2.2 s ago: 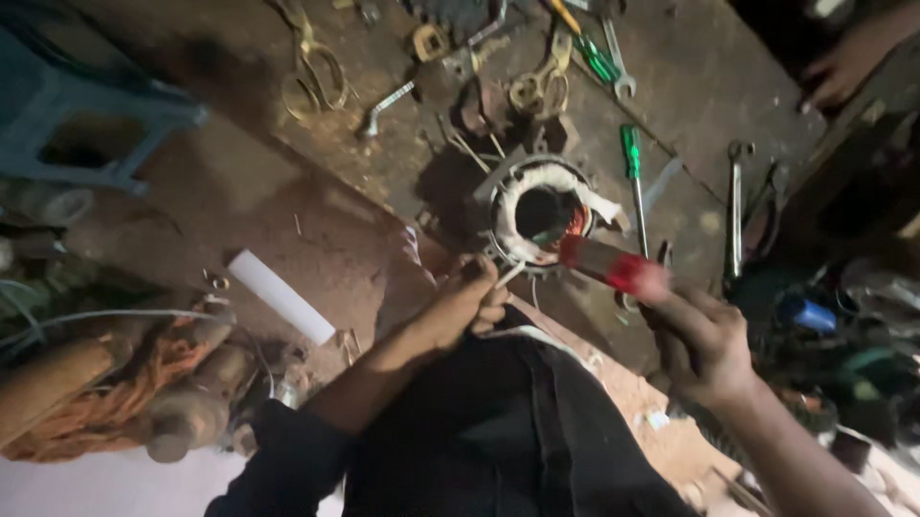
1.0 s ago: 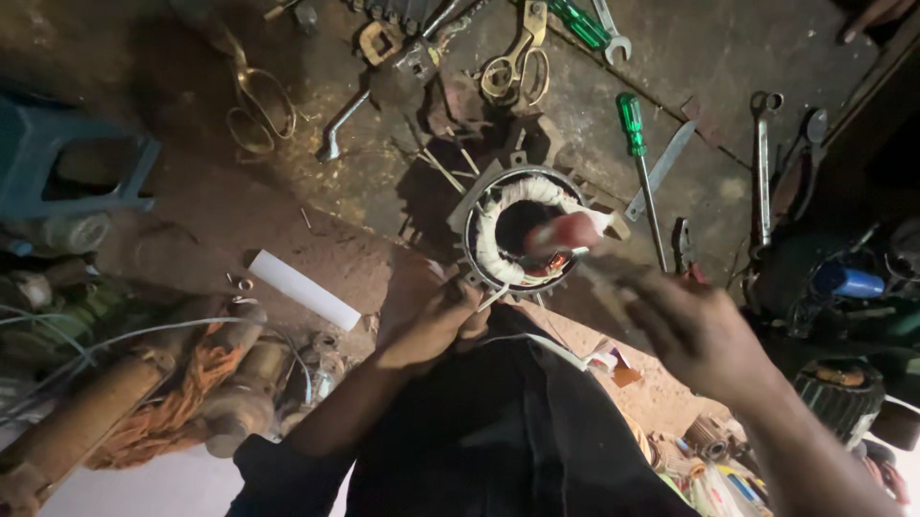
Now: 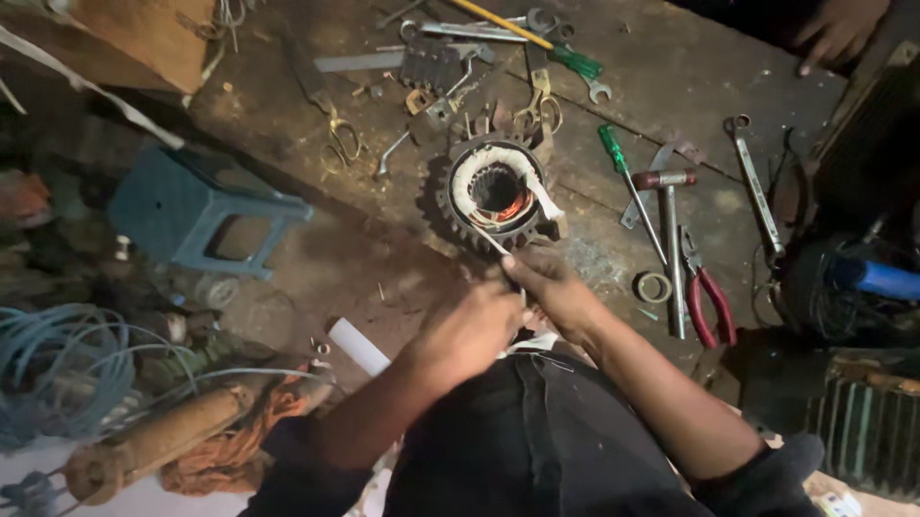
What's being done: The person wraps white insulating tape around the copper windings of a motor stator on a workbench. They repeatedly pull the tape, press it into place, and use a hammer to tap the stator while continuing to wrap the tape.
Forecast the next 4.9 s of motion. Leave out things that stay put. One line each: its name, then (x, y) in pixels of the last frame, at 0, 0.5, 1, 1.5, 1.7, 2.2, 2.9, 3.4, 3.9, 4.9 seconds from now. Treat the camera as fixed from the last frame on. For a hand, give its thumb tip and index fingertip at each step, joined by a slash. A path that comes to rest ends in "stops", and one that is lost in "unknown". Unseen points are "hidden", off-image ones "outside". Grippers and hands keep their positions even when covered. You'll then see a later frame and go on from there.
white insulating tape strip: (510, 273) (485, 275) (468, 266) (468, 266) (468, 266) (453, 304) (471, 298) (455, 298) stops
left hand: (525, 303)/(513, 304) (485, 217)/(497, 201) (485, 214)/(496, 205) (484, 220)/(488, 218) (487, 217)/(495, 217) (432, 264)/(446, 253) (446, 254)/(458, 238) (439, 262)/(453, 246) (448, 263)/(459, 242) (443, 269)/(450, 243)
right hand: (510, 267)/(495, 278) (517, 202)/(511, 223) (521, 202)/(514, 216) (524, 206)/(518, 212) (525, 203)/(516, 209) (451, 335)/(452, 324) (471, 275)/(482, 255) (462, 278)/(473, 252) (465, 279)/(475, 261) (465, 268)/(470, 246)

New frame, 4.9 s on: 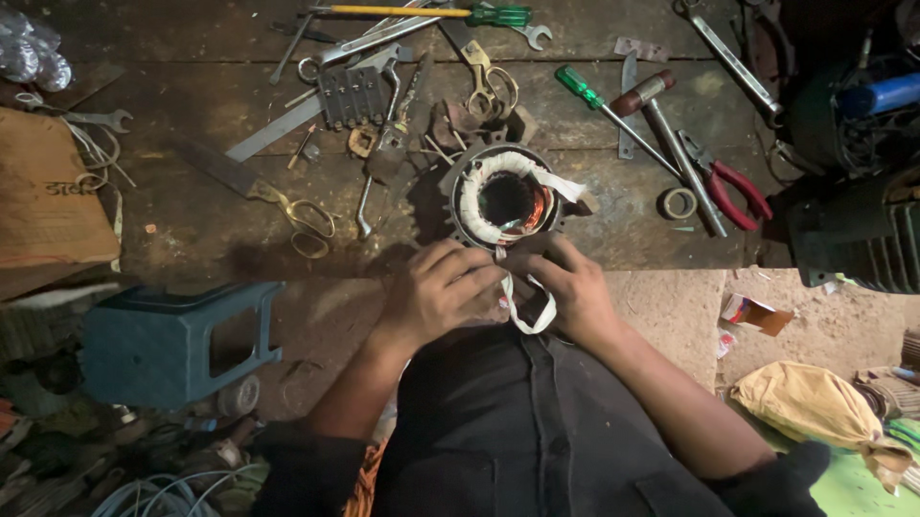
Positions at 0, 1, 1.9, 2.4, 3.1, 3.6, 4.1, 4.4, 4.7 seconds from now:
white insulating tape strip: (519, 316) (554, 266) (599, 270) (658, 268) (688, 319) (708, 322) (723, 339) (782, 358) (791, 364)
left hand: (501, 297)/(496, 270) (498, 251)/(507, 238) (507, 234)/(503, 230) (629, 297)/(647, 236) (685, 331)/(699, 316) (685, 335)/(712, 319) (679, 356)/(712, 341) (715, 352)/(715, 344) (724, 356)/(720, 347)
right hand: (517, 283)/(514, 260) (542, 257)/(547, 232) (672, 331)/(655, 303) (790, 301)/(744, 283) (756, 352)/(729, 357) (766, 357)/(744, 361) (835, 367)/(804, 383) outside outside

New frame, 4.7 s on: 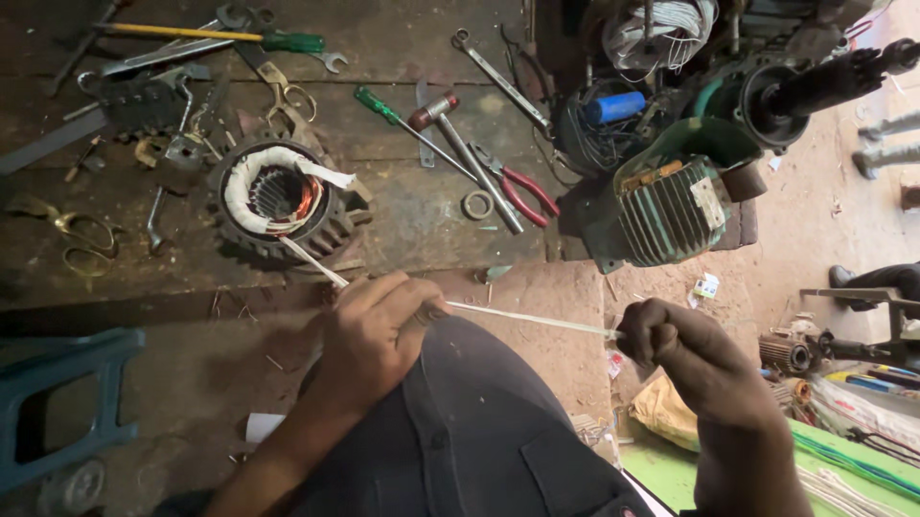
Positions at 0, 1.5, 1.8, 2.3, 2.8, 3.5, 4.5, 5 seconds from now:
white insulating tape strip: (520, 317) (357, 257) (339, 248) (303, 266) (295, 276) (290, 291) (296, 213) (312, 199)
left hand: (438, 306)/(431, 298) (330, 293)/(337, 300) (260, 264)/(260, 257) (255, 267)/(258, 241) (259, 275)/(252, 251) (264, 280)/(262, 259) (269, 235)/(260, 202) (279, 236)/(277, 217)
right hand: (663, 341)/(659, 363) (389, 276)/(396, 260) (339, 264)/(349, 229) (307, 293)/(313, 272) (300, 297)/(298, 274) (297, 312)/(293, 273) (302, 224)/(307, 202) (348, 192)/(353, 171)

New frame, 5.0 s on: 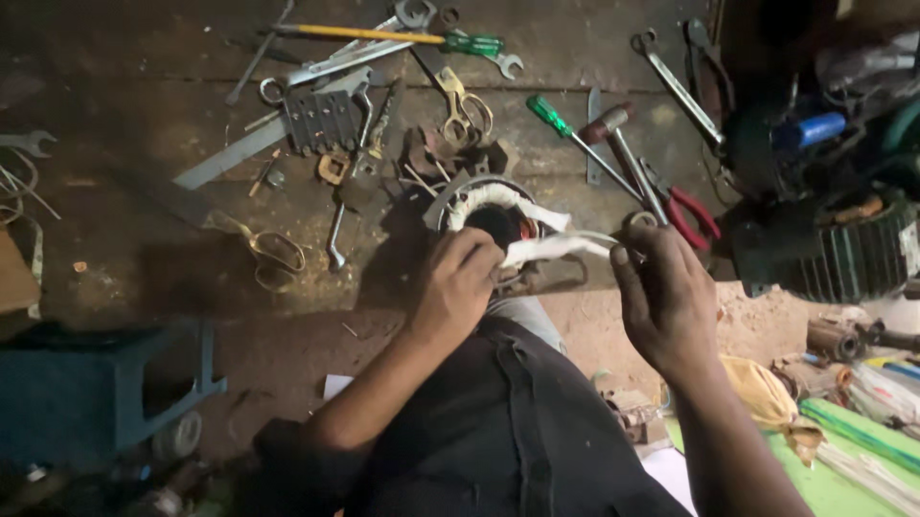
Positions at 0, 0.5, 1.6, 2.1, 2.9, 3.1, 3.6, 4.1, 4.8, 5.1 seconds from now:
red-headed hammer with metal handle: (632, 167) (632, 167) (632, 167) (632, 167) (632, 167) (632, 167) (632, 167) (633, 160) (608, 246) (588, 265)
white insulating tape strip: (549, 248) (541, 250) (519, 266) (551, 233) (528, 281) (561, 313) (552, 316) (533, 325) (516, 317) (524, 322)
left hand: (491, 273)/(497, 258) (491, 283)/(504, 266) (497, 265)/(491, 254) (502, 253)/(491, 242) (504, 262)/(487, 235) (510, 268)/(494, 254) (524, 284)/(506, 270) (452, 261)/(492, 281) (468, 264)/(502, 283) (472, 267)/(495, 284)
right hand: (610, 254)/(621, 233) (561, 220)/(544, 195) (517, 257)/(510, 231) (530, 340)/(526, 338) (537, 303)/(528, 295) (608, 359)/(604, 356) (609, 383)/(605, 379) (628, 166)/(627, 120) (633, 284)/(611, 259) (617, 290)/(584, 275)

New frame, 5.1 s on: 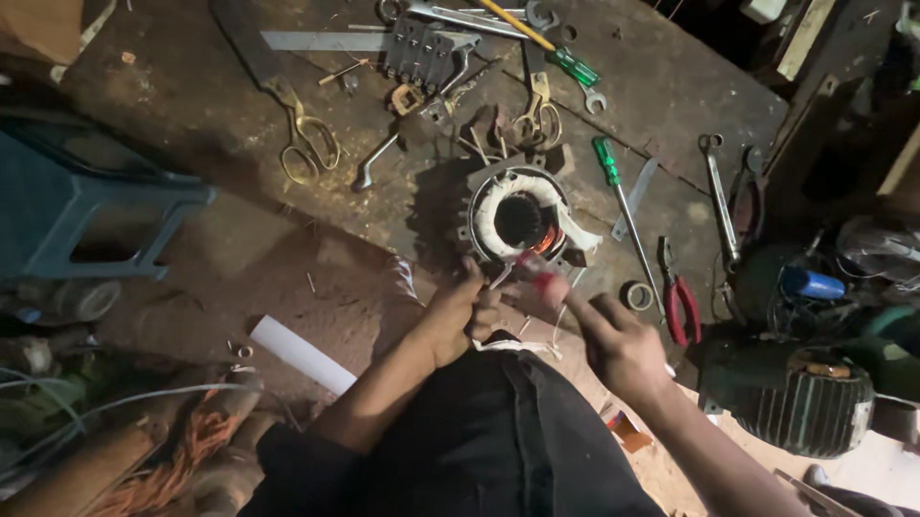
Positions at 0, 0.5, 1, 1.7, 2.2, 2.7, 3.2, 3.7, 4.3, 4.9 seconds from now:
red-headed hammer with metal handle: (578, 309) (574, 314) (599, 293) (673, 225) (674, 254) (658, 261) stops
white insulating tape strip: (497, 330) (493, 326) (489, 329) (485, 321) (465, 299) (512, 292) (498, 298) (498, 298) (485, 319) (477, 310)
left hand: (477, 258)/(488, 284) (476, 263)/(490, 288) (475, 267)/(481, 291) (472, 261)/(484, 280) (459, 212)/(448, 171) (513, 326)/(510, 326) (499, 240)/(511, 222) (498, 239)/(506, 226) (476, 328)/(502, 316) (462, 267)/(477, 257)
right hand: (598, 338)/(577, 306) (595, 335)/(567, 305) (615, 300)/(589, 263) (665, 236)/(670, 199) (680, 261)/(685, 213) (551, 287)/(523, 288) (540, 250)/(526, 254) (550, 212)/(531, 216) (499, 339)/(506, 308) (494, 297)/(502, 282)

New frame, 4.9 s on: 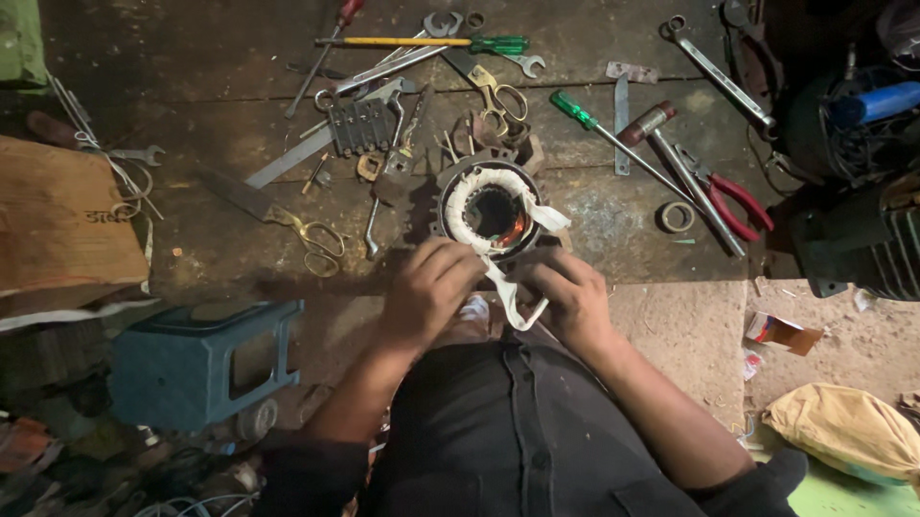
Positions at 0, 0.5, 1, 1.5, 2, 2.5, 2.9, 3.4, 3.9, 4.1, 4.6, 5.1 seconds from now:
white insulating tape strip: (512, 306) (531, 257) (523, 262) (515, 263) (563, 296) (642, 283) (599, 312) (574, 256) (544, 251) (534, 258) (543, 261) (542, 267)
left hand: (475, 278)/(481, 265) (485, 253)/(488, 240) (493, 244)/(491, 241) (495, 250)/(491, 242) (494, 252)/(497, 231) (489, 250)/(493, 230) (497, 234)/(499, 229) (499, 247)/(501, 231) (503, 257)/(508, 235) (513, 263)/(515, 241) (519, 268)/(516, 257) (512, 265)/(510, 260)
right hand: (518, 289)/(514, 274) (541, 256)/(537, 237) (544, 245)/(509, 226) (531, 253)/(518, 229) (625, 365)/(622, 356) outside (713, 245)/(715, 163) (651, 153)/(652, 130) (551, 195)/(549, 177) (561, 181)/(537, 163) (562, 194)/(524, 177) (568, 207)/(529, 185)

